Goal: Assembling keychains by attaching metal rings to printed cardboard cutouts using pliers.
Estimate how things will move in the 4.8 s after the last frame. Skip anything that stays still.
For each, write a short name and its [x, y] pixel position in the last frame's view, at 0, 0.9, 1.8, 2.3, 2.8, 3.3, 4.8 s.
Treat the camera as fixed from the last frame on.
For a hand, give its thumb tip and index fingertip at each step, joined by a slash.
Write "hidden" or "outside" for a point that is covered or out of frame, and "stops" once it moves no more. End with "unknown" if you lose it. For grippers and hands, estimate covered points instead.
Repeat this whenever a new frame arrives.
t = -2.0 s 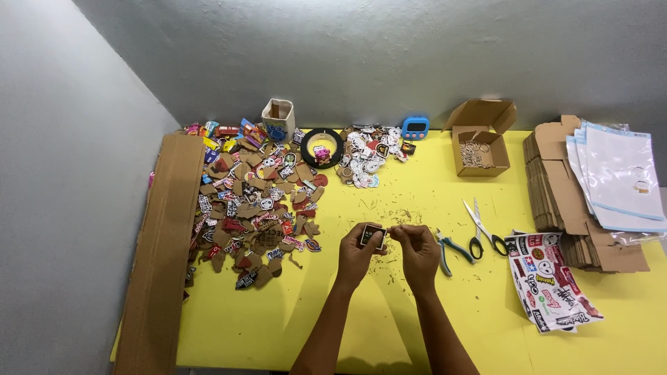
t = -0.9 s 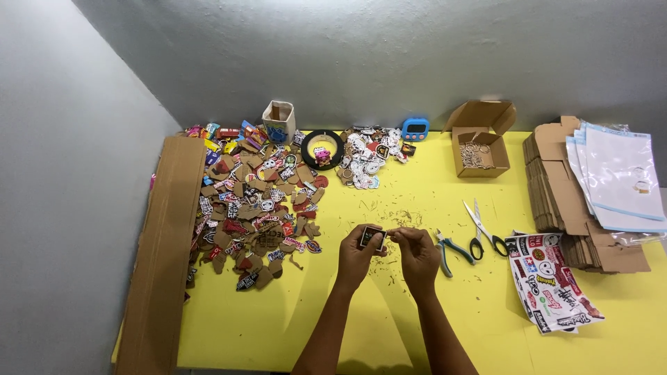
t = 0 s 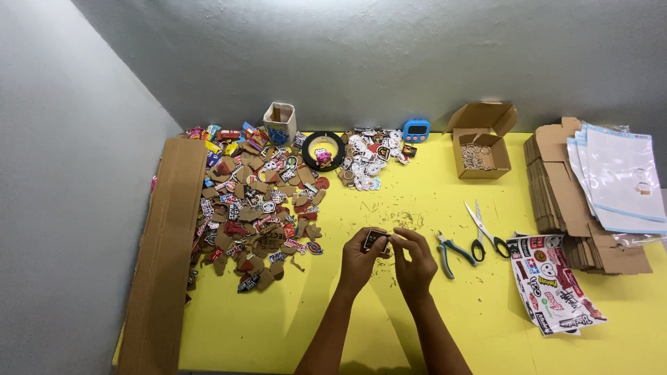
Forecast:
black printed cardboard cutout: [373, 241] [375, 240] [374, 241] [377, 242] [373, 238] [371, 241] [386, 250]
left hand: [383, 238]/[385, 233] [386, 238]/[386, 234] [383, 238]/[385, 234] [387, 241]/[388, 235] [381, 233]/[383, 228] [380, 238]/[378, 231] [389, 208]/[368, 182]
right hand: [391, 237]/[393, 241] [391, 238]/[390, 239] [393, 239]/[392, 240] [394, 238]/[394, 240] [424, 242]/[421, 242] [409, 240]/[410, 241] [468, 167]/[462, 151]

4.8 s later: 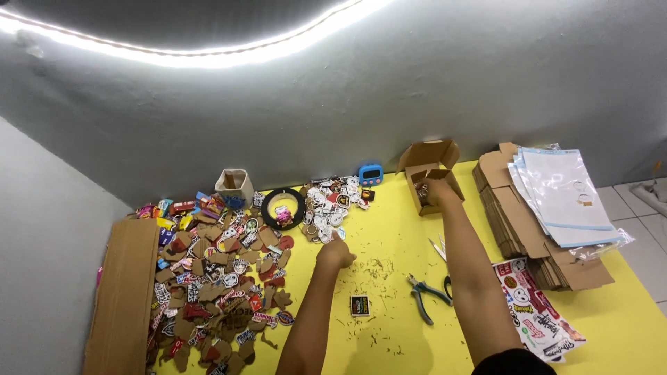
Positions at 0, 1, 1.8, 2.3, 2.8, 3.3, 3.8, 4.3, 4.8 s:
small metal ring: hidden [430, 178] [424, 190] [377, 239] [363, 263] [362, 270] [357, 274] [356, 281] [356, 290]
left hand: [357, 260]/[333, 234] [358, 259]/[334, 234] [357, 270]/[334, 243] [376, 262]/[368, 252] [363, 269]/[362, 266] [357, 273]/[357, 271] [357, 278]/[352, 268] [357, 286]/[355, 279] [354, 294]/[354, 290]
right hand: [427, 203]/[419, 188] [429, 187]/[430, 175] [431, 187]/[424, 186] [381, 238]/[376, 233] [369, 259]/[363, 254] [369, 269]/[366, 263] [359, 279]/[359, 273] [386, 290]/[397, 269] [409, 303]/[428, 290]

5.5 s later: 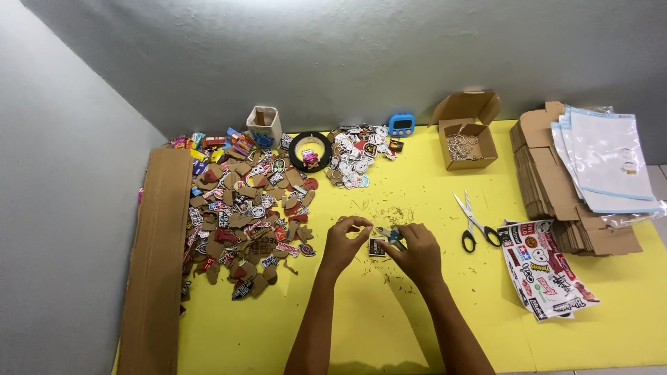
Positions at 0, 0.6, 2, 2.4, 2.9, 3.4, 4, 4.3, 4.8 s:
teal-handled pliers: [395, 235] [391, 236] [394, 235] [394, 233] [396, 233] [403, 231] [422, 227] [421, 230] [408, 234]
small metal ring: [373, 227] [375, 230] [379, 234] [381, 234] [381, 234] [385, 233] [402, 227] [400, 231] [387, 234]
left hand: [371, 230]/[371, 227] [371, 232]/[372, 229] [378, 235]/[376, 237] [379, 235]/[378, 233] [379, 236]/[376, 233] [380, 233]/[379, 232] [377, 251]/[370, 242] [378, 236]/[380, 228] [379, 236]/[383, 230]
right hand: [379, 243]/[394, 231] [380, 240]/[392, 225] [384, 238]/[397, 237] [386, 238]/[398, 235] [387, 238]/[399, 235] [392, 238]/[404, 235] [406, 234]/[420, 232] [403, 239]/[413, 236] [392, 243]/[401, 238]

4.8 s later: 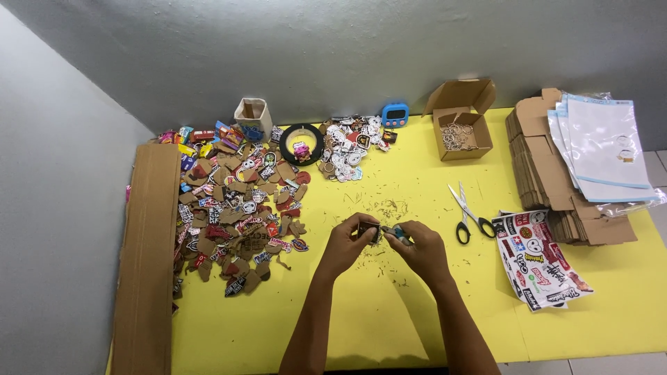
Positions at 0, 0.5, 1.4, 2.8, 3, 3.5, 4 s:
black printed cardboard cutout: [369, 231] [368, 229] [366, 227] [364, 219] stops
right hand: [386, 237]/[395, 232] [390, 236]/[393, 235] [389, 234]/[390, 252] [385, 229]/[392, 233] [385, 231]/[391, 236] [384, 229]/[382, 245] [382, 229]/[397, 243]

